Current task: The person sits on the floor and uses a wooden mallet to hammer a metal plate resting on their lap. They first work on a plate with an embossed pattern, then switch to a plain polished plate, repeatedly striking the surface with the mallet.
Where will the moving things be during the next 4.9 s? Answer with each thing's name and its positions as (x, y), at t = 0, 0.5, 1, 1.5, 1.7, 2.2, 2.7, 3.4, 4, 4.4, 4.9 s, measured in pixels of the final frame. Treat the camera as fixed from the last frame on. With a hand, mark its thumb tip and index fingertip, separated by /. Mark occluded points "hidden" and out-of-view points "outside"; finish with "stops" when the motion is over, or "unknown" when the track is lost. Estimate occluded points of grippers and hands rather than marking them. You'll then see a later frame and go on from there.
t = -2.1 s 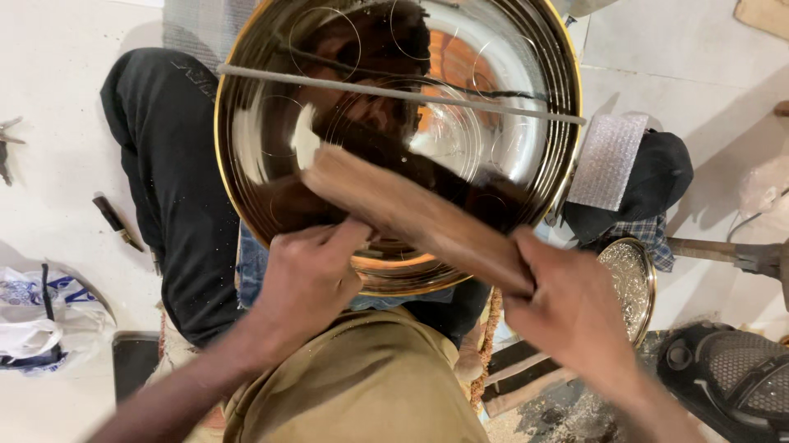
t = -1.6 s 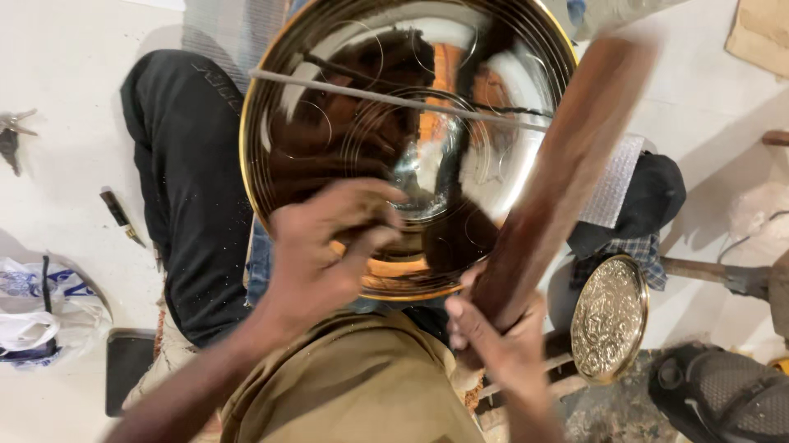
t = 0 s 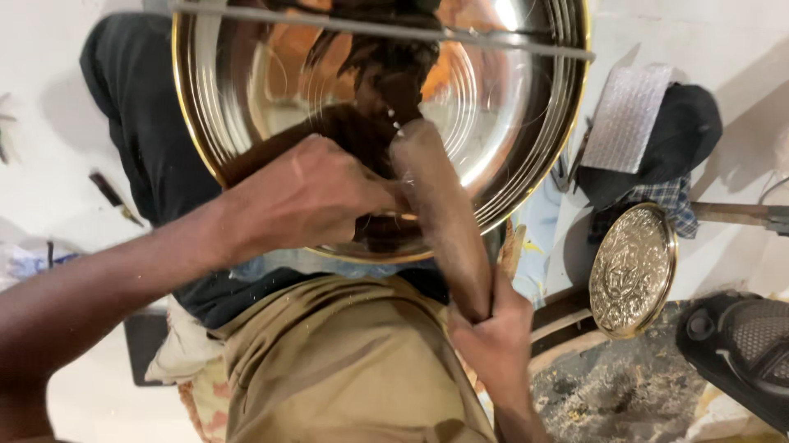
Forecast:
wooden mallet: (446, 221) (509, 179) (423, 191) (446, 152) (413, 170) (356, 153) (293, 127) (411, 101) (469, 236) (465, 307) (477, 298)
small metal punch: (407, 211) (396, 201) (384, 197) (372, 193) (333, 186) (324, 199) (326, 202) (341, 199) (392, 215) (397, 240) (397, 226)
left hand: (357, 203)/(416, 196) (343, 215)/(396, 182) (341, 224)/(382, 181) (337, 227)/(366, 185) (314, 196)/(333, 169) (311, 214)/(318, 182) (318, 214)/(321, 201) (325, 229)/(341, 188) (337, 234)/(393, 202) (351, 229)/(402, 233) (356, 226)/(400, 218)
right hand: (454, 290)/(467, 278) (475, 272)/(491, 245) (485, 280)/(494, 249) (490, 271)/(498, 237) (466, 267)/(487, 225) (456, 255)/(451, 175) (476, 227)/(423, 150) (505, 250)/(485, 155) (481, 311)/(503, 263) (463, 335)/(487, 314) (460, 330)/(494, 304)

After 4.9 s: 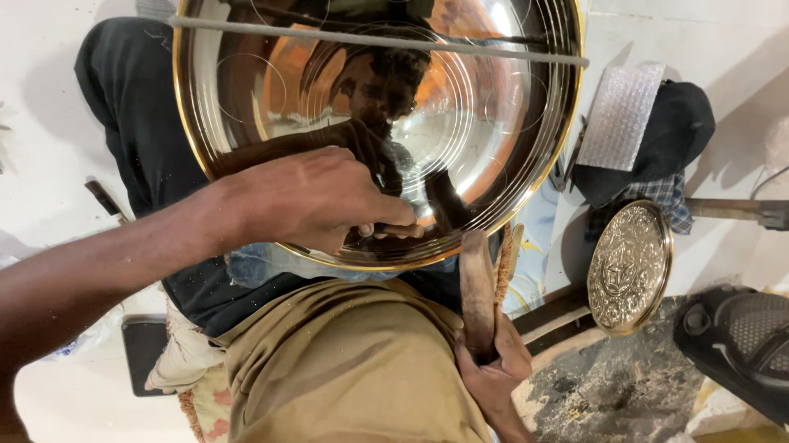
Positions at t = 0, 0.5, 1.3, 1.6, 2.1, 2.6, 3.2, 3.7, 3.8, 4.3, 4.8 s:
wooden mallet: (478, 298) (460, 292) (455, 222) (434, 136) (397, 187) (585, 224) (645, 115) (616, 126) (591, 134) (476, 174) (383, 156)
small metal punch: (399, 229) (396, 232) (361, 210) (336, 205) (330, 221) (318, 196) (354, 202) (352, 176) (355, 172) (370, 189) (377, 187)
large polished brass plate: (377, 70) (377, 70) (377, 70) (377, 70) (377, 70) (390, 94) (386, 68) (358, 53) (360, 55) (367, 39) (367, 39)
left hand: (359, 230)/(403, 221) (362, 229)/(406, 227) (323, 240)/(361, 194) (322, 238)/(336, 194) (328, 225)/(313, 203) (337, 211)/(320, 176) (354, 216)/(359, 181) (353, 197)/(363, 163) (351, 193)/(364, 159) (351, 203)/(368, 175) (352, 215)/(358, 181)
right hand: (462, 330)/(496, 303) (469, 332)/(493, 311) (516, 293)/(537, 238) (526, 248)/(490, 170) (535, 228)/(464, 147) (485, 252)/(506, 228) (518, 183)/(534, 185) (499, 187)/(511, 181) (490, 198)/(501, 197) (509, 248)/(530, 188) (505, 221)/(449, 148)

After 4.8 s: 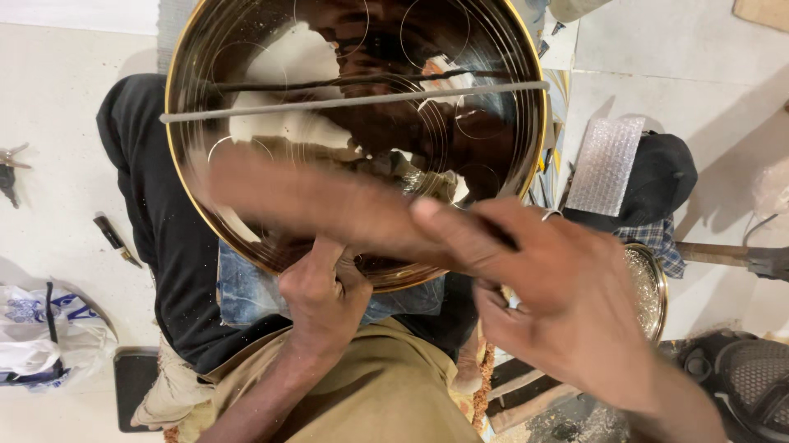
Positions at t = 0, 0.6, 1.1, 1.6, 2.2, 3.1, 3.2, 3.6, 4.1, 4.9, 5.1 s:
wooden mallet: (364, 215) (395, 190) (421, 225) (443, 275) (463, 294) (454, 285) (514, 300) (542, 252) (469, 267) (497, 324) (429, 295)
small metal punch: (364, 235) (373, 232) (383, 248) (398, 259) (418, 273) (404, 267) (406, 260) (398, 249) (376, 235) (396, 267) (393, 263)
left hand: (341, 259)/(347, 228) (349, 261)/(368, 233) (360, 267)/(399, 233) (359, 257)/(412, 252) (378, 261)/(413, 262) (381, 257)/(404, 252) (376, 258)/(413, 249) (358, 270)/(395, 236) (336, 254)/(383, 225) (345, 243)/(406, 250) (343, 246)/(379, 253)
right hand: (478, 274)/(421, 211) (487, 279)/(469, 199) (484, 310)/(492, 244) (458, 339)/(485, 302) (438, 340)/(481, 307) (448, 333)/(469, 310) (453, 331)/(474, 310) (469, 307)/(498, 273) (439, 331)/(479, 283) (448, 350)/(475, 327) (444, 339)/(470, 320)

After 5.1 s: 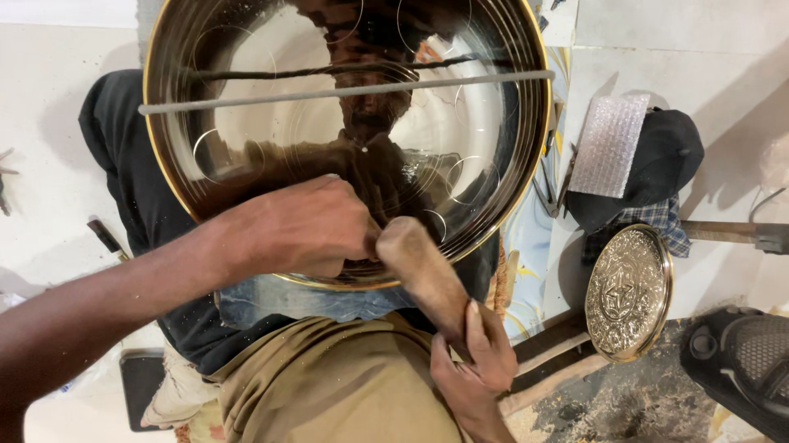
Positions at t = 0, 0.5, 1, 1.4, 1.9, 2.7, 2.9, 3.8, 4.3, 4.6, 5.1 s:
wooden mallet: (432, 285) (512, 255) (396, 214) (377, 212) (319, 215) (336, 230) (332, 232) (557, 254) (494, 213) (440, 208) (491, 258)
small metal punch: (393, 254) (384, 242) (344, 234) (325, 239) hidden hidden hidden (373, 208) (388, 213) (390, 218) (403, 236)
left hand: (341, 240)/(378, 245) (341, 251)/(388, 228) (323, 257)/(345, 213) (317, 260)/(313, 222) (323, 261)/(314, 231) (318, 257)/(317, 241) (322, 255)/(320, 234) (345, 222)/(378, 189) (342, 221)/(392, 197) (348, 218)/(391, 207) (353, 220)/(415, 226)
right hand: (448, 330)/(474, 309) (468, 313)/(492, 275) (491, 280)/(478, 207) (493, 252)/(432, 181) (477, 263)/(400, 181) (460, 231)/(385, 199) (447, 245)/(369, 195) (453, 315)/(469, 297) (445, 293)/(475, 278) (452, 286)/(472, 269) (436, 301)/(457, 290)

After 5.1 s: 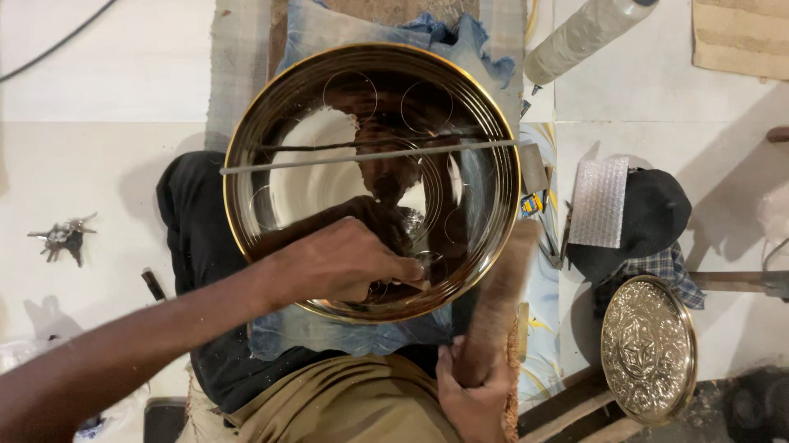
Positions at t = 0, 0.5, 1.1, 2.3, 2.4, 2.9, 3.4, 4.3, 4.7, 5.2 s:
wooden mallet: (497, 305) (452, 304) (440, 289) (390, 197) (406, 182) (416, 220) (445, 289) (495, 340) (447, 328) (516, 297)
small metal punch: (413, 282) (409, 294) (399, 279) (372, 262) (373, 264) (394, 269) (404, 276) (416, 295) (395, 288) (410, 281)
left hand: (370, 268)/(423, 272) (374, 283)/(408, 284) (356, 280)/(409, 274) (348, 286)/(370, 252) (348, 286)/(371, 253) (360, 296)/(382, 268) (374, 276)/(409, 269) (378, 279)/(417, 287) (377, 285)/(408, 286) (364, 273)/(417, 270)
right hand: (447, 348)/(467, 336) (447, 356)/(466, 346) (453, 351)/(468, 343) (448, 301)/(456, 278) (453, 300)/(461, 271) (460, 321)/(465, 286) (434, 363)/(451, 348) (445, 361)/(464, 359) (449, 357)/(461, 351) (462, 353)/(478, 338)

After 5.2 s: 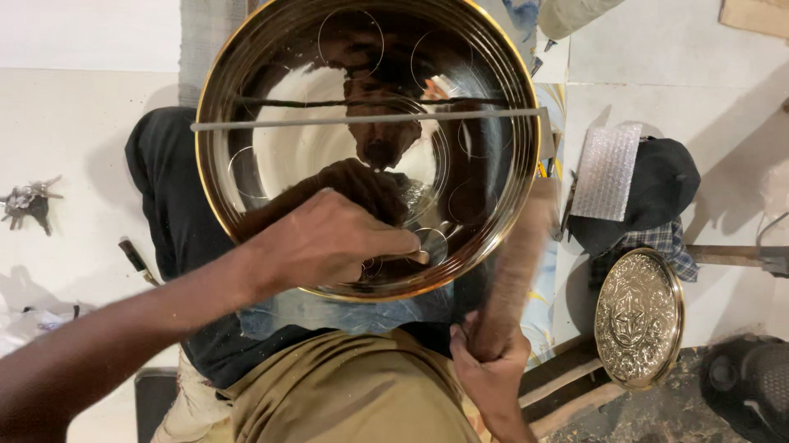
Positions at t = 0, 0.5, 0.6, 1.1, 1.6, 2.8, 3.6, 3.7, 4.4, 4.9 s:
wooden mallet: (518, 271) (461, 178) (396, 213) (338, 217) (321, 208) (439, 252) (467, 261) (464, 262) (436, 246) (388, 186)
small metal punch: (411, 255) (374, 234) (363, 237) (352, 245) (340, 254) (396, 249) (408, 246) (410, 249) (392, 247) (370, 234)
left hand: (361, 245)/(419, 243) (345, 251)/(370, 214) (344, 254)/(363, 215) (339, 259)/(350, 229) (335, 258)/(339, 219) (375, 256)/(417, 250) (357, 233)/(421, 233) (359, 234)/(421, 238) (361, 240)/(409, 234) (338, 259)/(361, 227)
right hand: (460, 326)/(477, 311) (491, 301)/(505, 267) (500, 294)/(510, 255) (490, 270)/(488, 237) (474, 278)/(475, 234) (441, 325)/(459, 313) (424, 339)/(444, 322) (424, 340)/(445, 325) (459, 322)/(476, 302) (470, 292)/(481, 260)

